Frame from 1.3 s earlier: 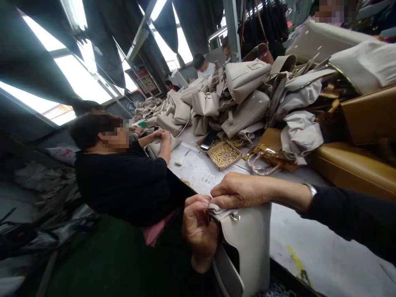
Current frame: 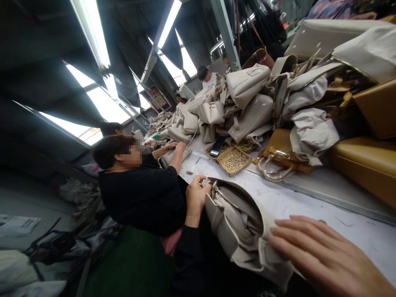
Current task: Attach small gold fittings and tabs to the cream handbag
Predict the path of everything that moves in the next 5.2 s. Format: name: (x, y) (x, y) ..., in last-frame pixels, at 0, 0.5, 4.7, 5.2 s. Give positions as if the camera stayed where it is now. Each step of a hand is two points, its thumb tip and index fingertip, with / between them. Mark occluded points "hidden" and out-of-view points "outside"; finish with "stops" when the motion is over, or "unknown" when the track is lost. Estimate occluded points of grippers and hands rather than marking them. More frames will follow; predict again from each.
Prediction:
cream handbag with strap: (241, 231) (263, 199) hidden hidden
left hand: (207, 185)/(207, 179) (225, 210)/(216, 214) unknown
right hand: (292, 259)/(265, 243) (323, 160)/(307, 148) (224, 153)/(223, 153) (221, 150)/(222, 152)

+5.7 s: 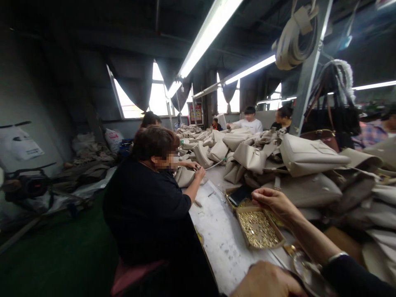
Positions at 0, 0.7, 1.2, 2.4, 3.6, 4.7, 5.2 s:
small gold fitting: (252, 196) (328, 296) outside outside hidden hidden hidden
left hand: outside (305, 290)/(310, 290) outside outside outside (293, 292)/(280, 285) (273, 295)/(277, 295)
right hand: (250, 192)/(251, 196) outside/(329, 294) outside outside outside outside outside

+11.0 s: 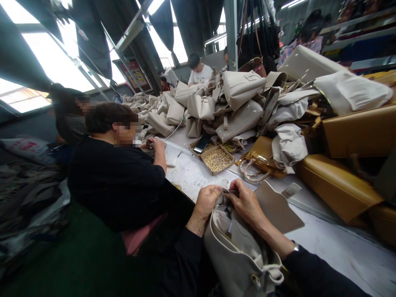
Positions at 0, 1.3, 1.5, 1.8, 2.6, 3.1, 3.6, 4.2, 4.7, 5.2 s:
left hand: (224, 188)/(225, 193) (220, 195)/(223, 191) (220, 196)/(222, 192) (220, 198)/(221, 196) (221, 195)/(220, 193) (219, 192)/(220, 190) (218, 193)/(220, 193) (222, 197)/(222, 197) (223, 198)/(223, 194) (223, 194)/(218, 191)
right hand: (228, 194)/(233, 192) (227, 191)/(225, 190) (226, 192)/(224, 190) (224, 196)/(224, 193) (226, 194)/(226, 188) (226, 191)/(230, 195) (222, 189)/(223, 193) (225, 195)/(228, 192) (228, 198)/(225, 191) (222, 197)/(222, 193)

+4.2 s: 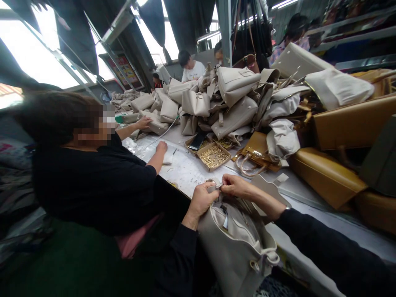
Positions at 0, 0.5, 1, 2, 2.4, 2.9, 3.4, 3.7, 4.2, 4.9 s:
cream handbag with strap: (236, 243) (236, 242) (233, 240) (236, 238) (234, 236) (237, 233) (241, 233) (241, 236) (232, 236) (234, 236)
left hand: (219, 193)/(220, 192) (221, 193)/(220, 189) (221, 189)/(216, 186) (218, 186)/(214, 187) (216, 186)/(214, 188) (216, 187)/(223, 185) (213, 188)/(217, 182) (213, 191)/(214, 182) (210, 188)/(212, 189) (209, 185)/(209, 190)

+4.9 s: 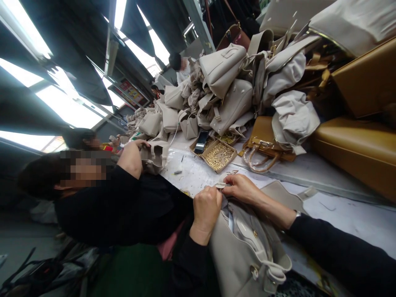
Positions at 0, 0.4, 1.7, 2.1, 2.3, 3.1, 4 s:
cream handbag with strap: (249, 246) (247, 244) (276, 248) (281, 253) (275, 257) stops
left hand: (214, 191)/(216, 196) (219, 193)/(213, 183) (228, 200)/(224, 193) (225, 204)/(222, 198) (223, 208)/(220, 201) (225, 210)/(223, 202) (224, 207)/(223, 201)
right hand: (225, 191)/(229, 192) (224, 190)/(225, 191) (227, 191)/(226, 190) (224, 198)/(225, 195) (220, 203)/(224, 201) (222, 207)/(227, 203) (223, 203)/(227, 201)

